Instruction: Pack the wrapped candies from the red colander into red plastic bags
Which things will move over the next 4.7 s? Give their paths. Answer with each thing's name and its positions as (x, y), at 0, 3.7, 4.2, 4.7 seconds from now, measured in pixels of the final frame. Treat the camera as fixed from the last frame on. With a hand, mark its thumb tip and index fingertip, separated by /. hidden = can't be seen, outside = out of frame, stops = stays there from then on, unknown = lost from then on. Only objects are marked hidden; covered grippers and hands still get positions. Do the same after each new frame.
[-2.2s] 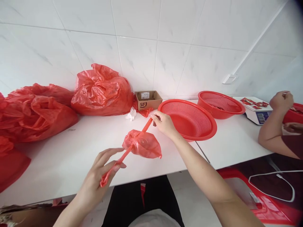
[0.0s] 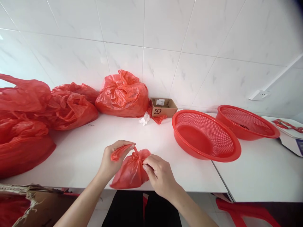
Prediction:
open red sack of plastic bags: (70, 111) (70, 111) (63, 111) (88, 121)
left hand: (134, 147)/(136, 147) (42, 97)/(46, 91) (81, 108)/(76, 109) (97, 127)/(90, 126)

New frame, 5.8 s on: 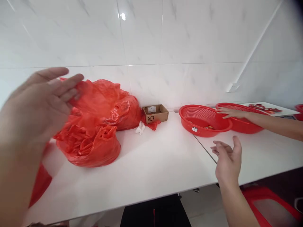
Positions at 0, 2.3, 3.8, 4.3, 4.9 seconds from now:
small red plastic bag: hidden (148, 151) (154, 172) (151, 173) (144, 169)
yellow and red wrapped candy: hidden hidden (193, 141) (188, 141) (158, 157)
right hand: (211, 146)/(224, 138) (158, 168)/(155, 158) (177, 125)/(176, 118) (190, 148)/(185, 140) (158, 151)/(153, 144)

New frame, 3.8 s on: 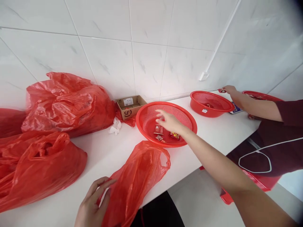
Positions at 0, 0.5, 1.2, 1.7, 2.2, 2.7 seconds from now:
small red plastic bag: (135, 180) (132, 183) (120, 186) (124, 176) (124, 177) (123, 180)
yellow and red wrapped candy: (175, 135) (170, 135) (137, 167) (137, 166) (137, 166) hidden
red and silver wrapped candies: (159, 132) (159, 132) (159, 132) (154, 135) (155, 137) (124, 166)
left hand: (109, 190)/(115, 181) (111, 196)/(113, 186) (106, 195)/(94, 175) (109, 193)/(96, 174) (108, 194)/(94, 174) (108, 190)/(93, 170)
right hand: (157, 120)/(155, 111) (171, 142)/(166, 134) (136, 159)/(130, 149) (157, 139)/(153, 132) (156, 141)/(154, 137) (124, 176)/(124, 162)

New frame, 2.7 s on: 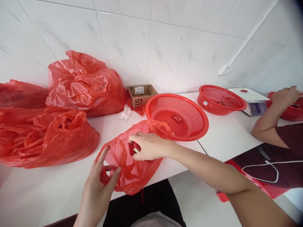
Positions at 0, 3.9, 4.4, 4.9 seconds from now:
small red plastic bag: (133, 161) (103, 174) (121, 199) (127, 166)
right hand: (135, 157)/(135, 145) (172, 101)/(177, 104) (106, 129)/(114, 124) (137, 125)/(131, 121)

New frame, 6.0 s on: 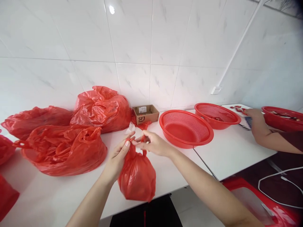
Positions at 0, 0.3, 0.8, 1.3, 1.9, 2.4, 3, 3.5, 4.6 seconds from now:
small red plastic bag: (137, 175) (144, 171) (143, 176) (143, 174) (139, 171) (138, 175) (138, 170) (139, 161) (139, 176)
left hand: (128, 142)/(135, 144) (138, 156)/(135, 150) (142, 169)/(138, 168) (135, 163)/(136, 170) (129, 169)/(133, 175) (139, 159)/(137, 161) (138, 152)/(135, 168) (137, 162)/(135, 162) (139, 159)/(142, 159)
right hand: (136, 145)/(144, 142) (137, 148)/(145, 147) (146, 157)/(149, 158) (148, 155)/(151, 159) (148, 147)/(153, 152) (130, 152)/(135, 154) (138, 140)/(143, 141) (148, 161)/(150, 162) (143, 159)/(141, 162)

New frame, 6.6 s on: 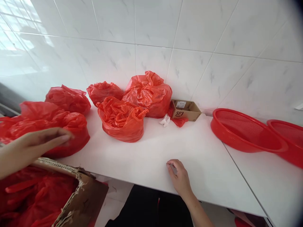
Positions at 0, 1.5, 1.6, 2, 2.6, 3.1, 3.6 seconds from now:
open red sack of plastic bags: (122, 120) (115, 122) (117, 120) (115, 124) (117, 115) stops
small red plastic bag: hidden (115, 115) (108, 108) (107, 96) (185, 147) (188, 140) (180, 150)
right hand: (169, 165)/(167, 165) (124, 137)/(131, 130) (127, 135)/(133, 128) (128, 125)/(134, 117) (197, 139)/(193, 138) (198, 155)/(196, 155) (194, 159)/(186, 154)

